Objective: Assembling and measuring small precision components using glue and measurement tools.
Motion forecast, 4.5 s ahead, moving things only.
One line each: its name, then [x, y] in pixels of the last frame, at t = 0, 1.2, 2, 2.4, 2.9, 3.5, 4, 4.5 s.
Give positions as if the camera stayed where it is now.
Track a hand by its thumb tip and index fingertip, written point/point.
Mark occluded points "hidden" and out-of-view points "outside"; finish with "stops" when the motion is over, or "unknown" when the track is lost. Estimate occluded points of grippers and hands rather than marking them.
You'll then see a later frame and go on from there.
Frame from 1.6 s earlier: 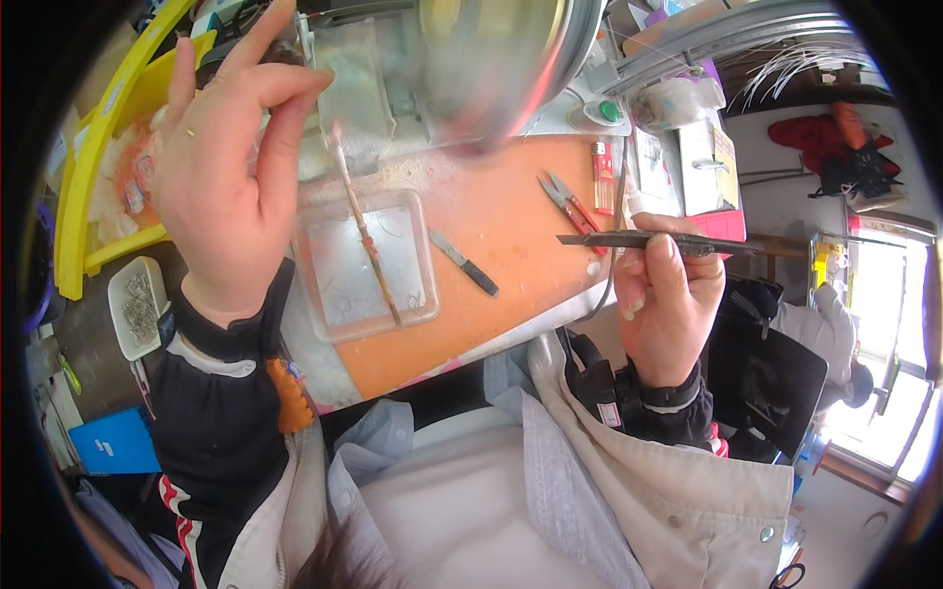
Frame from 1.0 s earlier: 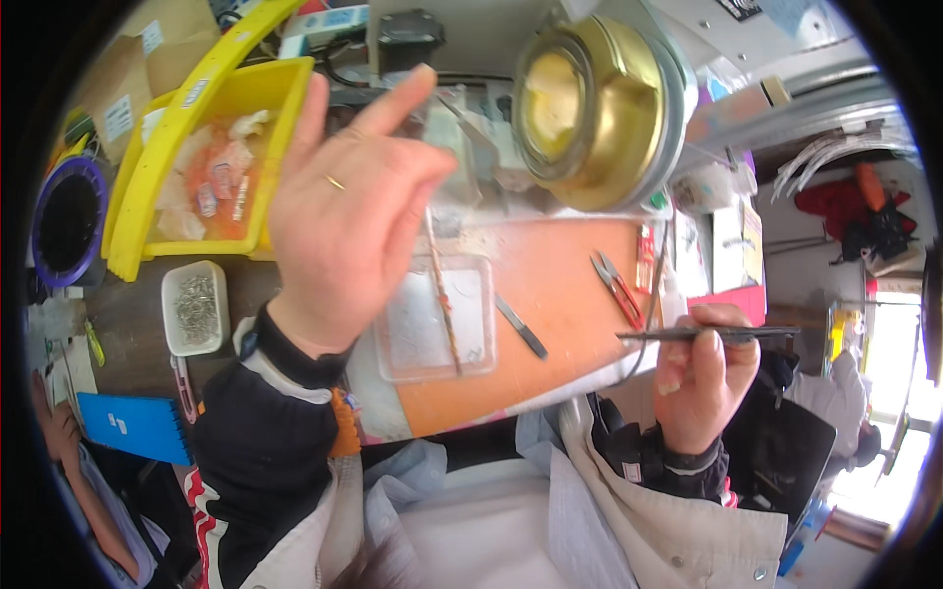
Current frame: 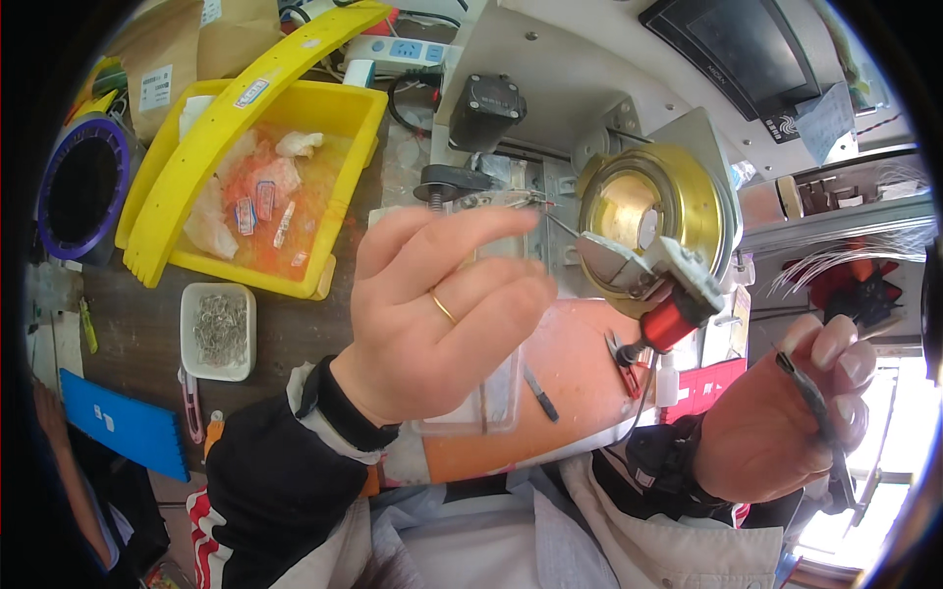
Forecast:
black craft knife: [819, 420] [664, 275] [691, 282] [687, 403] [605, 381] stops
red-handled thread snips: [625, 364] [625, 364] [625, 364] [625, 364] [623, 359] [689, 387] [559, 295] [556, 273]
right hand: [811, 447]/[805, 414] [622, 258]/[633, 229] [676, 288]/[693, 261] [654, 376]/[659, 364] [635, 378]/[647, 351] [689, 378]/[681, 370] [588, 265]/[525, 330] [575, 232]/[533, 287]

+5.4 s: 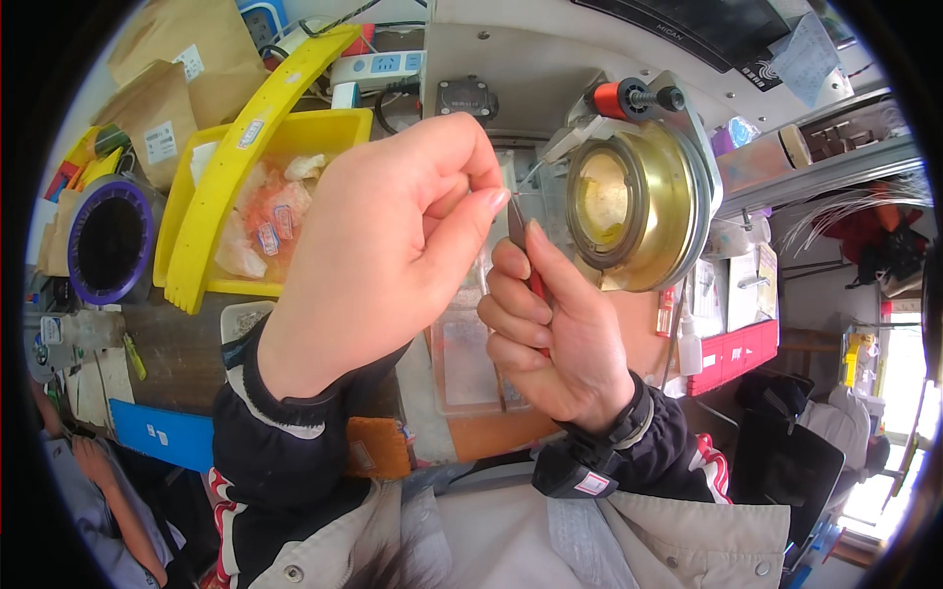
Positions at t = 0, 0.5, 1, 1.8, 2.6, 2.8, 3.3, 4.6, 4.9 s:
red-handled thread snips: [528, 259] [529, 259] [647, 314] [643, 326] stops
white glue bottle with needle tip: [691, 348] [691, 348] [691, 348] [691, 348] [691, 348] [691, 348] [691, 348] [688, 337] [715, 361]
small hook with red wrapping and clear line: hidden hidden hidden hidden [493, 178] [491, 180] [509, 182] [523, 288] [525, 287]
left hand: [484, 199]/[476, 209] [478, 193]/[468, 200] [322, 117]/[313, 121] [234, 195]/[234, 153] [423, 208]/[454, 222] [403, 216]/[417, 216] [482, 188]/[487, 174] [479, 284]/[495, 287] [481, 290]/[495, 290]
right hand: [539, 221]/[521, 270] [538, 218]/[524, 266] [650, 331]/[627, 307] [496, 311]/[458, 273] [495, 179]/[490, 184] [491, 183]/[493, 186] [514, 178]/[502, 189] [686, 342]/[703, 330] [707, 363]/[723, 351]

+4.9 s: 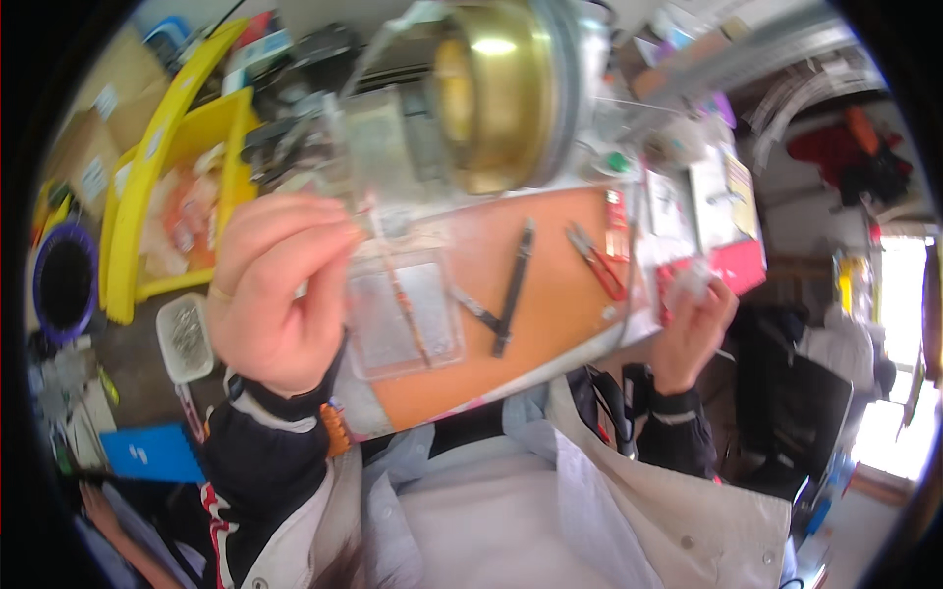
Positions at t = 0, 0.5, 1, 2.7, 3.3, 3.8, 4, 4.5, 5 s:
white glue bottle with needle tip: [690, 286] [582, 295] [565, 312] [546, 305] [577, 313] [604, 272] [595, 267] [611, 270] [601, 266]
small hook with red wrapping and clear line: [362, 215] [380, 218] [384, 235] stops
left hand: [341, 235]/[335, 229] [352, 243]/[348, 231] [364, 275]/[343, 266] [374, 271]/[351, 257] [373, 272]/[351, 258] [375, 270]/[352, 261] [383, 270]/[357, 256] stops
right hand: [681, 289]/[698, 274] [582, 400]/[570, 270] [569, 393]/[576, 283] [537, 338]/[555, 310] [598, 421]/[583, 320] [725, 403]/[628, 248] [710, 403]/[617, 237] [735, 375]/[633, 243] [721, 380]/[633, 235]

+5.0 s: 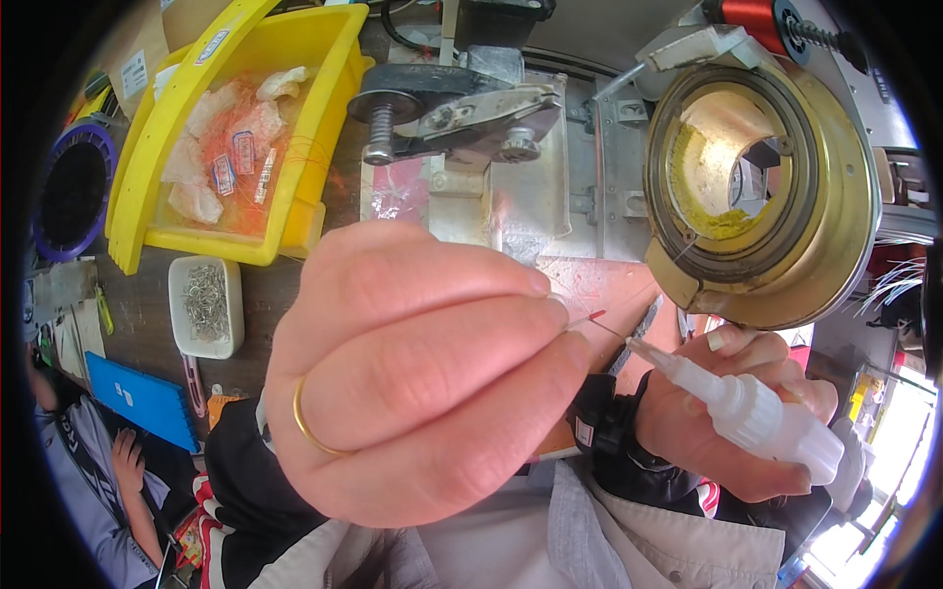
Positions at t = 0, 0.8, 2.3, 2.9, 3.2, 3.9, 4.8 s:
black craft knife: [644, 325] [644, 325] [684, 404] [695, 453] [670, 419] [637, 414] [645, 366]
white glue bottle with needle tip: [754, 415] [672, 442] [730, 356] stops
small hook with red wrapping and clear line: [591, 317] [510, 243] [539, 244] [583, 297] [584, 297] [570, 304] [573, 283]
left hand: [552, 346]/[563, 360] [459, 249]/[487, 254] [456, 247]/[497, 253] [526, 304]/[560, 322] [538, 309]/[554, 320] [538, 313]/[553, 320] [519, 288]/[552, 291]
right hand: [787, 533]/[794, 405] [680, 508]/[754, 439] [686, 373]/[663, 346] [641, 538]/[672, 459] [610, 488]/[645, 431] [582, 464]/[606, 425] [657, 384]/[658, 344]

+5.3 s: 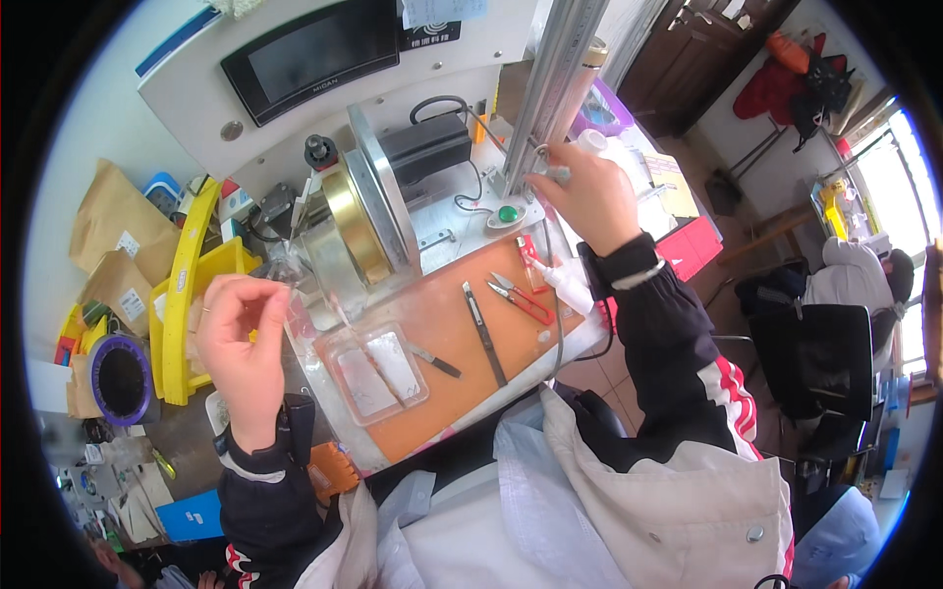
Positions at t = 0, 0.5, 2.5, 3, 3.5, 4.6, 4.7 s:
left hand: [282, 296]/[277, 293] [308, 384]/[295, 383] [604, 334]/[628, 296] [606, 345]/[632, 302] [591, 339]/[622, 293] [319, 436]/[304, 408] [326, 438]/[311, 415]
right hand: [544, 172]/[550, 150] [515, 320]/[518, 262] [763, 306]/[754, 300] [649, 301]/[640, 304] [632, 299]/[629, 302] [720, 532]/[745, 574] outside

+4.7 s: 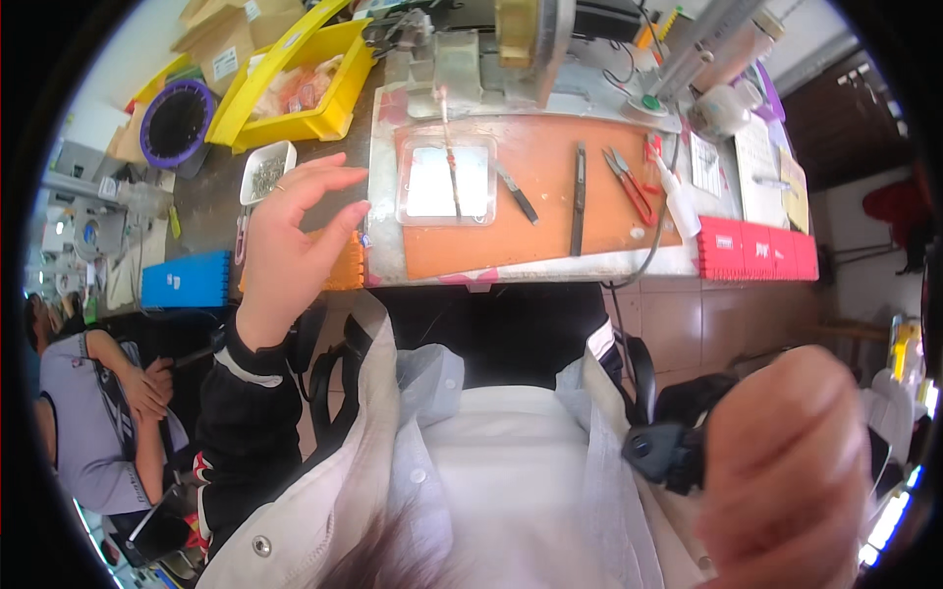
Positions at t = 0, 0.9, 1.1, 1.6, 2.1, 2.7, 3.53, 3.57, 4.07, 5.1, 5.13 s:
left hand: [356, 208]/[356, 175] [472, 210]/[471, 201] [472, 208]/[468, 201] [460, 191]/[458, 184] [445, 190]/[455, 168] [435, 208]/[429, 196] [405, 242]/[399, 225] [400, 244]/[393, 228] [420, 208]/[428, 194] [431, 182]/[444, 164] [433, 182]/[444, 165]
right hand: outside [514, 562]/outside unknown

